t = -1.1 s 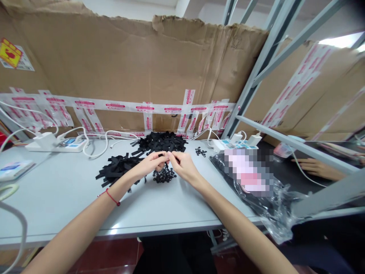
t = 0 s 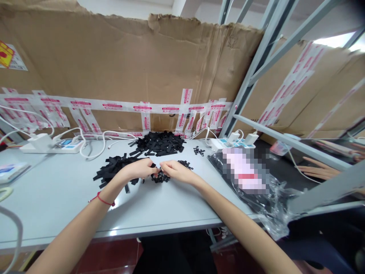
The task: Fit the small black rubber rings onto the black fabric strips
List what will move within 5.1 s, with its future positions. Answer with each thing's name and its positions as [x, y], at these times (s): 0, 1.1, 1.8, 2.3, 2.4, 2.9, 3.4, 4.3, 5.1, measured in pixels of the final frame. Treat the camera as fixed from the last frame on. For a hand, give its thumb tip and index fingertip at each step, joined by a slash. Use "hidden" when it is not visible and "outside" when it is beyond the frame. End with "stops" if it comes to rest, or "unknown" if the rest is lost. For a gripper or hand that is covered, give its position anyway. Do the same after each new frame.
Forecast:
black fabric strip: hidden hidden [162, 154] [168, 158] [170, 158] [168, 165] [167, 158] hidden hidden
right hand: [159, 164]/[168, 174] [176, 153]/[180, 161] [167, 155]/[165, 157] [169, 161]/[168, 156] [171, 162]/[170, 159] [166, 159]/[176, 170] [168, 152]/[172, 162] [175, 158]/[181, 164] [187, 197]/[200, 193]

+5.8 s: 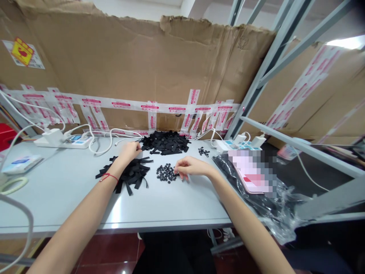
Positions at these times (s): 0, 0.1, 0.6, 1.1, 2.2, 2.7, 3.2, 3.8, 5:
black fabric strip: hidden [141, 151] [169, 157] [183, 159] [171, 161] [173, 159] [173, 159] [172, 156] hidden
small black rubber ring: [175, 169] [175, 169] [170, 155] hidden hidden hidden hidden hidden hidden
left hand: [141, 151]/[141, 151] [141, 150]/[141, 151] [168, 155]/[166, 158] [168, 170]/[165, 171] [173, 156]/[171, 156] [172, 159]/[172, 164] [175, 158]/[174, 164] [174, 155]/[169, 161] [152, 153]/[154, 155]
right hand: [175, 172]/[177, 176] [175, 170]/[177, 174] [170, 160]/[167, 155] [176, 160]/[173, 161] [171, 160]/[170, 154] [179, 159]/[177, 164] [174, 156]/[181, 164] [173, 153]/[179, 161] [187, 155]/[188, 160]

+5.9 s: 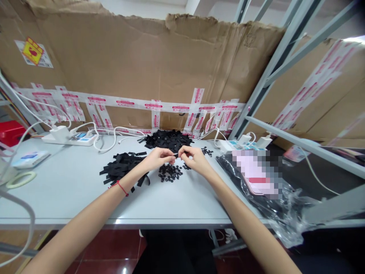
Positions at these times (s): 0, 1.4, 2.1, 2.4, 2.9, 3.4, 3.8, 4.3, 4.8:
black fabric strip: [175, 155] [164, 160] [155, 163] [160, 162] [156, 150] [170, 156] [176, 155] stops
left hand: [177, 159]/[176, 160] [166, 160]/[165, 163] [153, 163]/[154, 163] [160, 163]/[160, 164] [157, 151]/[157, 152] [171, 156]/[167, 159] [175, 159]/[174, 166] [175, 158]/[175, 165] [177, 154]/[174, 162]
right hand: [182, 155]/[180, 159] [176, 157]/[178, 166] [189, 154]/[189, 159] [188, 155]/[188, 159] [185, 155]/[185, 158] [174, 157]/[173, 160] [175, 155]/[177, 155] [179, 155]/[181, 164] [177, 153]/[178, 166]

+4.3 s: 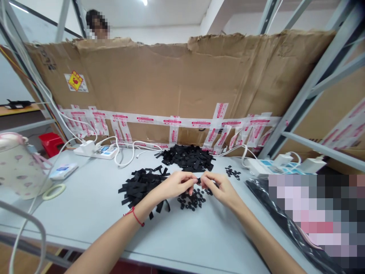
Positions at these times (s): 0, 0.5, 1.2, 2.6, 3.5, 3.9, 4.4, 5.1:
black fabric strip: hidden hidden hidden [190, 176] [193, 180] [194, 184] [200, 179] hidden
left hand: [198, 182]/[198, 190] [200, 178]/[197, 187] [189, 189]/[188, 197] [195, 170]/[188, 171] [198, 189]/[194, 182] [196, 187]/[191, 188] [200, 178]/[198, 184] [162, 172]/[162, 175]
right hand: [201, 179]/[204, 189] [200, 176]/[200, 191] [216, 181]/[220, 191] [190, 181]/[196, 179] [196, 187]/[192, 175] [202, 183]/[200, 190] [200, 175]/[205, 188] [207, 177]/[212, 182]

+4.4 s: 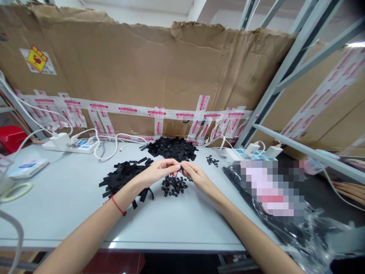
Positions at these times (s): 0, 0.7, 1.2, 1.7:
left hand: [181, 166]/[180, 172] [146, 163]/[146, 167] [161, 160]/[161, 159] [168, 162]/[167, 162]
right hand: [182, 163]/[186, 175] [189, 166]/[193, 170] [196, 169]/[200, 174] [197, 168]/[199, 173]

